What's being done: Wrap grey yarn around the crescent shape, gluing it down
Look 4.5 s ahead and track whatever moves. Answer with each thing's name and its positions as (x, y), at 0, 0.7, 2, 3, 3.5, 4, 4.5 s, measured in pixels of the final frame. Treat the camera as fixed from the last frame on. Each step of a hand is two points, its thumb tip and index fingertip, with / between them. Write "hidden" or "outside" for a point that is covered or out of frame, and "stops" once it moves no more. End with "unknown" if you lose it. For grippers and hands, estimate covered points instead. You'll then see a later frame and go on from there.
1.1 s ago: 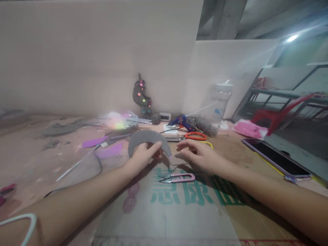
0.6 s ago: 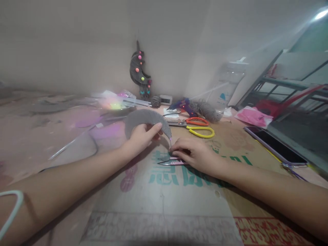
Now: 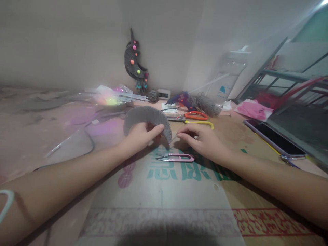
grey yarn-wrapped crescent: (147, 115) (150, 115) (157, 112) (156, 110) (154, 111) (155, 111) (156, 108)
left hand: (164, 126)/(159, 140) (165, 125)/(160, 140) (170, 141)/(174, 131) (167, 143)/(172, 132) (165, 141)/(171, 132) (166, 141)/(171, 133) (167, 145)/(170, 135)

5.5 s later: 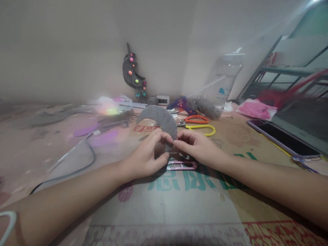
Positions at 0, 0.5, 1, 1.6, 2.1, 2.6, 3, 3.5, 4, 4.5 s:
grey yarn-wrapped crescent: (160, 113) (160, 115) (165, 120) (162, 117) (150, 118) (150, 117) (150, 117) (151, 118) (152, 120) (156, 121)
left hand: (166, 153)/(171, 144) (167, 145)/(173, 142) (162, 136)/(167, 141) (170, 140)/(165, 147) (166, 134)/(158, 143) (166, 135)/(158, 144) (166, 135)/(158, 144) (167, 135)/(157, 144) (168, 138)/(159, 147) (171, 144)/(166, 150)
right hand: (172, 143)/(176, 146) (172, 143)/(176, 144) (174, 138)/(179, 140) (172, 140)/(177, 143) (179, 139)/(180, 141) (187, 127)/(186, 127) (185, 130)/(184, 130) (169, 151)/(172, 148) (171, 148)/(170, 152) (173, 139)/(174, 144)

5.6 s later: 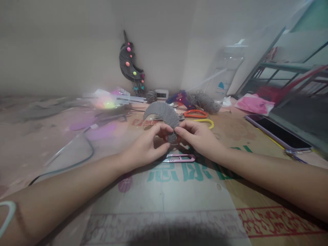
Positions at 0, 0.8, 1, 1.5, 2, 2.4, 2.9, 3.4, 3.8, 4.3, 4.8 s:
grey yarn-wrapped crescent: (163, 111) (161, 113) (161, 114) (161, 111) (161, 112) (159, 113) (161, 113) (157, 114) (145, 114) stops
pink thread snips: (177, 159) (177, 159) (177, 159) (177, 159) (177, 159) (177, 159) (177, 159) (177, 159) (173, 159) (171, 171) (179, 142)
left hand: (167, 145)/(171, 133) (172, 143)/(169, 138) (163, 131)/(166, 133) (163, 129)/(160, 138) (166, 132)/(163, 134) (166, 135)/(162, 135) (164, 135)/(166, 134) (168, 132)/(164, 138) (160, 123)/(156, 137) (159, 121)/(156, 134) (159, 121)/(157, 134)
right hand: (174, 129)/(177, 136) (173, 132)/(176, 138) (173, 131)/(177, 138) (174, 128)/(179, 135) (173, 128)/(177, 136) (174, 128)/(178, 135) (174, 126)/(179, 134) (173, 129)/(176, 136) (175, 154)/(176, 147) (180, 161)/(173, 166) (176, 147)/(179, 145)

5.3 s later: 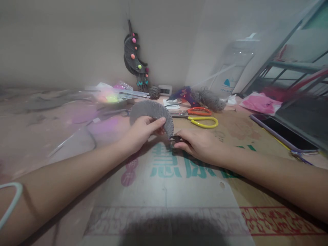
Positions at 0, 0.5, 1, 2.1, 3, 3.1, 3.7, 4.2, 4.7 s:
grey yarn-wrapped crescent: (152, 109) (153, 109) (150, 109) (141, 108) (141, 108) (141, 108) (141, 108) (141, 108) (143, 109)
left hand: (167, 119)/(164, 131) (168, 121)/(165, 132) (165, 118)/(161, 131) (163, 115)/(161, 133) (164, 116)/(160, 135) (164, 116)/(160, 135) (163, 114)/(160, 133) (163, 115)/(159, 134) (165, 117)/(160, 136)
right hand: (173, 145)/(176, 143) (173, 145)/(178, 144) (179, 141)/(178, 137) (172, 139)/(170, 136) (173, 138)/(173, 142) (173, 138)/(173, 142) (170, 148)/(170, 146) (172, 140)/(174, 140) (172, 145)/(174, 146)

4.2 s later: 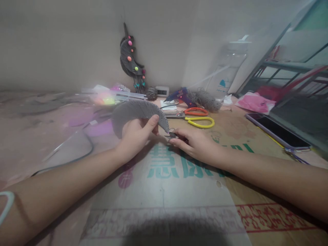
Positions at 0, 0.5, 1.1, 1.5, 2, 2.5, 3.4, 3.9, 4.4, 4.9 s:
grey yarn-wrapped crescent: (138, 109) (140, 111) (140, 110) (138, 111) (140, 113) (141, 114) (144, 113) (145, 109) (147, 110) (150, 112)
pink thread snips: (174, 137) (174, 140) (173, 141) (171, 144) (170, 146) (169, 146) (177, 132) (173, 151) stops
left hand: (159, 116)/(156, 136) (161, 118)/(157, 137) (159, 115)/(157, 135) (160, 125)/(157, 141) (162, 127)/(157, 143) (162, 128)/(156, 144) (162, 121)/(157, 137) (159, 115)/(157, 132) (162, 118)/(158, 134) (164, 121)/(160, 137)
right hand: (170, 141)/(172, 141) (169, 145)/(171, 147) (170, 148)/(169, 141) (170, 151)/(172, 143) (168, 151)/(173, 145) (169, 150)/(175, 146) (176, 134)/(174, 135) (172, 153)/(169, 142) (172, 139)/(168, 136) (174, 136)/(172, 139)

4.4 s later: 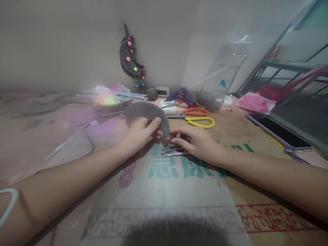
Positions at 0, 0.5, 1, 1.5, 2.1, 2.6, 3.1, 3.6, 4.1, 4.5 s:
grey yarn-wrapped crescent: (148, 111) (150, 112) (152, 112) (158, 113) (153, 110) (144, 101) (136, 100) (142, 102) stops
blue hot glue gun: (180, 96) (180, 96) (180, 96) (180, 96) (180, 96) (180, 96) (180, 96) (180, 96) (180, 95) (194, 81)
left hand: (162, 119)/(158, 134) (164, 121)/(160, 138) (166, 122)/(161, 138) (168, 125)/(160, 134) (169, 129)/(170, 129) (162, 116)/(157, 124) (153, 111)/(151, 116) (157, 114)/(154, 120) stops
right hand: (172, 139)/(168, 136) (174, 136)/(172, 139) (176, 132)/(171, 134) (172, 137)/(176, 140) (174, 139)/(170, 135) (173, 144)/(174, 143) (191, 132)/(183, 131) (198, 106)/(196, 101) (178, 103)/(181, 103) (185, 95)/(182, 95)

